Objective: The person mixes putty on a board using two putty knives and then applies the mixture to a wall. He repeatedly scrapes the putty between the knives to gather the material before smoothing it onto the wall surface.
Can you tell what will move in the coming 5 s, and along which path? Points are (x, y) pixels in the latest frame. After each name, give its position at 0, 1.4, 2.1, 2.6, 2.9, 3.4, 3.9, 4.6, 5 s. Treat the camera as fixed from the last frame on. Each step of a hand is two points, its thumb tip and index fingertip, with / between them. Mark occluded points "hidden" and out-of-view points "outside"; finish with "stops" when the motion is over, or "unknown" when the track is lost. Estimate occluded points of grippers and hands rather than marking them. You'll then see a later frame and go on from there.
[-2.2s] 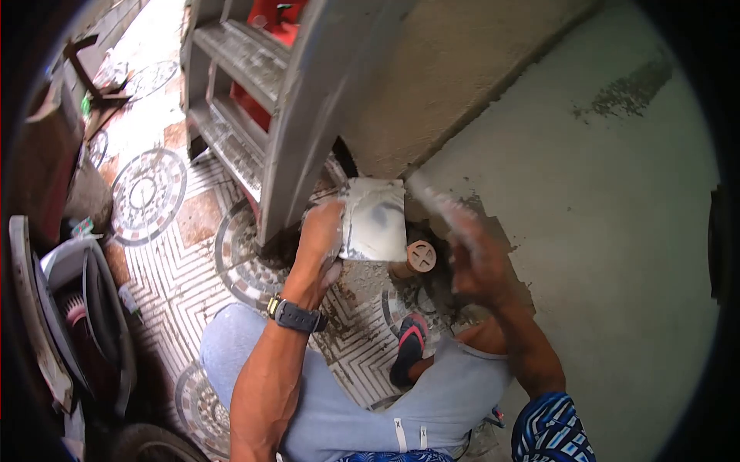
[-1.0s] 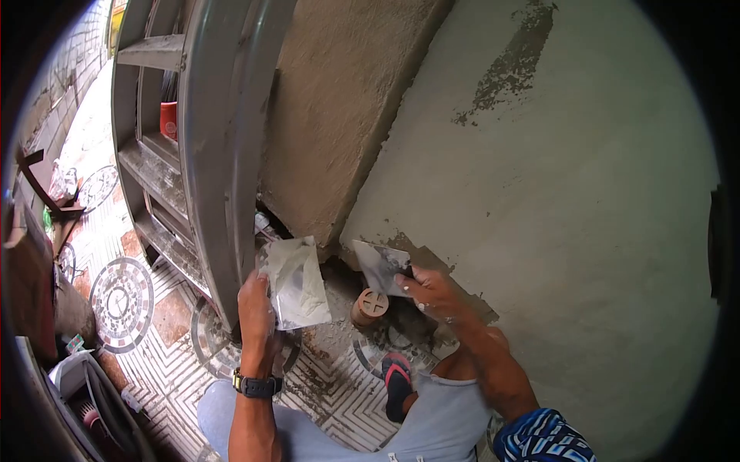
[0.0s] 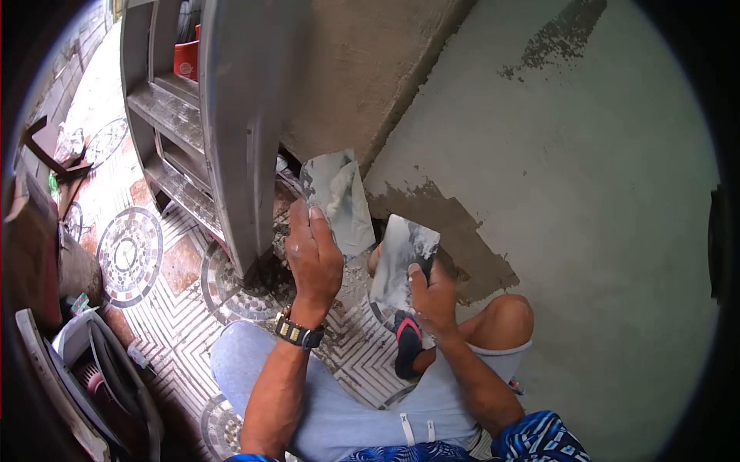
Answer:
putty-coated wide putty knife: (336, 203) (395, 230) (398, 239) (396, 246) (397, 245) (400, 238) (408, 230) (369, 222) (380, 226)
black-handled metal putty knife: (406, 261) (404, 271) (414, 262) (413, 262) (412, 262) (413, 260) (421, 256) (531, 182) (600, 13)
left hand: (316, 210)/(312, 195) (376, 259)/(381, 228) (388, 269)/(389, 242) (369, 296)/(395, 246) (362, 290)/(396, 246) (361, 281)/(395, 240) (364, 271)/(401, 234) (348, 253)/(354, 221) (358, 259)/(368, 224)
right hand: (414, 267)/(414, 260) (402, 274)/(399, 260) (418, 259)/(410, 250) (419, 261)/(411, 248) (420, 260)/(411, 249) (428, 258)/(419, 250) (438, 252)/(430, 248) (551, 185)/(540, 171) (620, 38)/(616, 23)

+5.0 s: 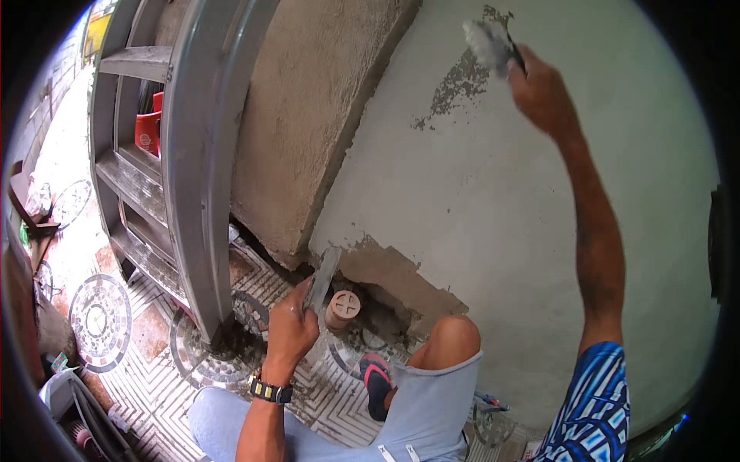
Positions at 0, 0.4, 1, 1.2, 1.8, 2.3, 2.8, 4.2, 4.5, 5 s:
black-handled metal putty knife: (493, 46) outside (481, 68) (467, 115) (534, 9) (461, 142) outside (452, 174) (461, 53) (409, 179)
left hand: (307, 310)/(311, 279) (315, 309)/(319, 279) (320, 307)/(323, 278) (313, 309)/(316, 279) (306, 309)/(305, 280) (311, 309)/(310, 281) (314, 307)/(315, 280) (309, 294)/(312, 268) (306, 278)/(312, 269) (296, 278)/(309, 269)
right hand: (512, 63)/(509, 49) (518, 4)/outside (471, 82)/(471, 66) (458, 133)/(453, 108) (544, 25)/(542, 17) (456, 152)/(451, 132) (527, 5)/outside (448, 185)/(442, 166) (474, 69)/(471, 49) (399, 195)/(397, 177)

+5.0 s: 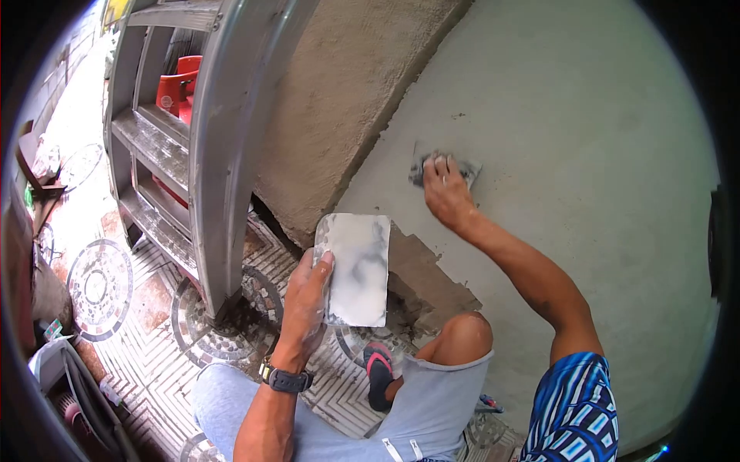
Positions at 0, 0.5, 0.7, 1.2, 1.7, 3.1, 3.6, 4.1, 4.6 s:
putty-coated wide putty knife: (353, 269) (334, 267) (341, 266) (321, 253) (339, 241) (368, 270) (357, 270) stops
black-handled metal putty knife: (444, 169) (417, 213) (370, 279) (405, 254) (383, 284) (480, 101) (459, 155) (478, 103) (500, 95)
left hand: (328, 256)/(339, 248) (309, 261)/(321, 254) (317, 261)/(331, 255) (293, 244)/(305, 233) (325, 277)/(316, 255) (354, 273)/(353, 257) (339, 273)/(341, 259) stops
right hand: (432, 183)/(433, 165) (428, 228)/(418, 221) (385, 296)/(365, 268) (428, 268)/(411, 247) (386, 302)/(386, 283) (475, 113)/(475, 94) (459, 170)/(455, 150) (469, 114)/(470, 94) (506, 119)/(504, 93)

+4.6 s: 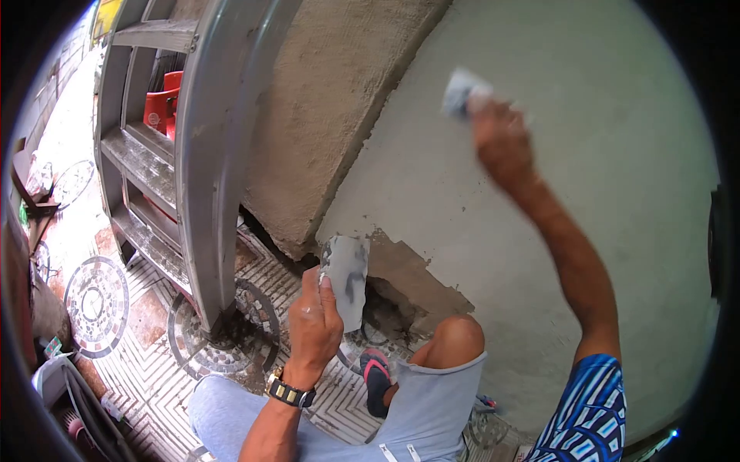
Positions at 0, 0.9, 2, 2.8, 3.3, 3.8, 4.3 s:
putty-coated wide putty knife: (346, 281) (341, 280) (340, 282) (338, 280) (338, 279) (324, 275) (307, 277)
black-handled metal putty knife: (479, 98) (440, 184) (500, 79) (512, 98) (480, 107) (466, 121) (339, 136)
left hand: (327, 282)/(327, 270) (320, 278)/(322, 267) (311, 275)/(318, 271) (311, 272)/(318, 274) (311, 272)/(317, 270) (295, 267)/(303, 265) (274, 269)/(287, 272)
right hand: (486, 122)/(483, 96) (438, 194)/(431, 173) (505, 92)/(500, 74) (519, 87)/(517, 93) (484, 102)/(487, 99) (476, 115)/(469, 113) (350, 155)/(352, 141)

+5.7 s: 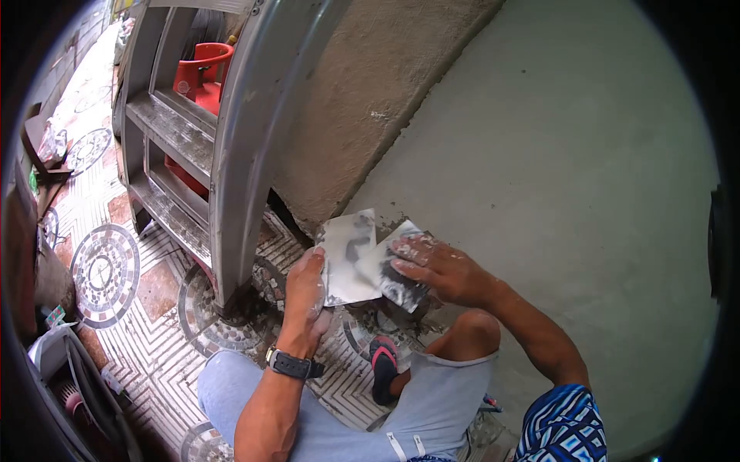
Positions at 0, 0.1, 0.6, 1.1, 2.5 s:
putty-coated wide putty knife: (350, 256) (335, 246) (331, 229) (373, 237) (392, 257)
black-handled metal putty knife: (395, 266) (418, 253) (403, 274) (395, 280) (524, 110)
left hand: (318, 248)/(335, 243) (305, 243)/(321, 240) (310, 248)/(305, 234) (358, 268)/(351, 247) (380, 268)/(380, 257)
right hand: (426, 276)/(396, 263) (446, 264)/(423, 248) (408, 294)/(406, 285) (393, 295)/(393, 284) (522, 124)/(516, 100)

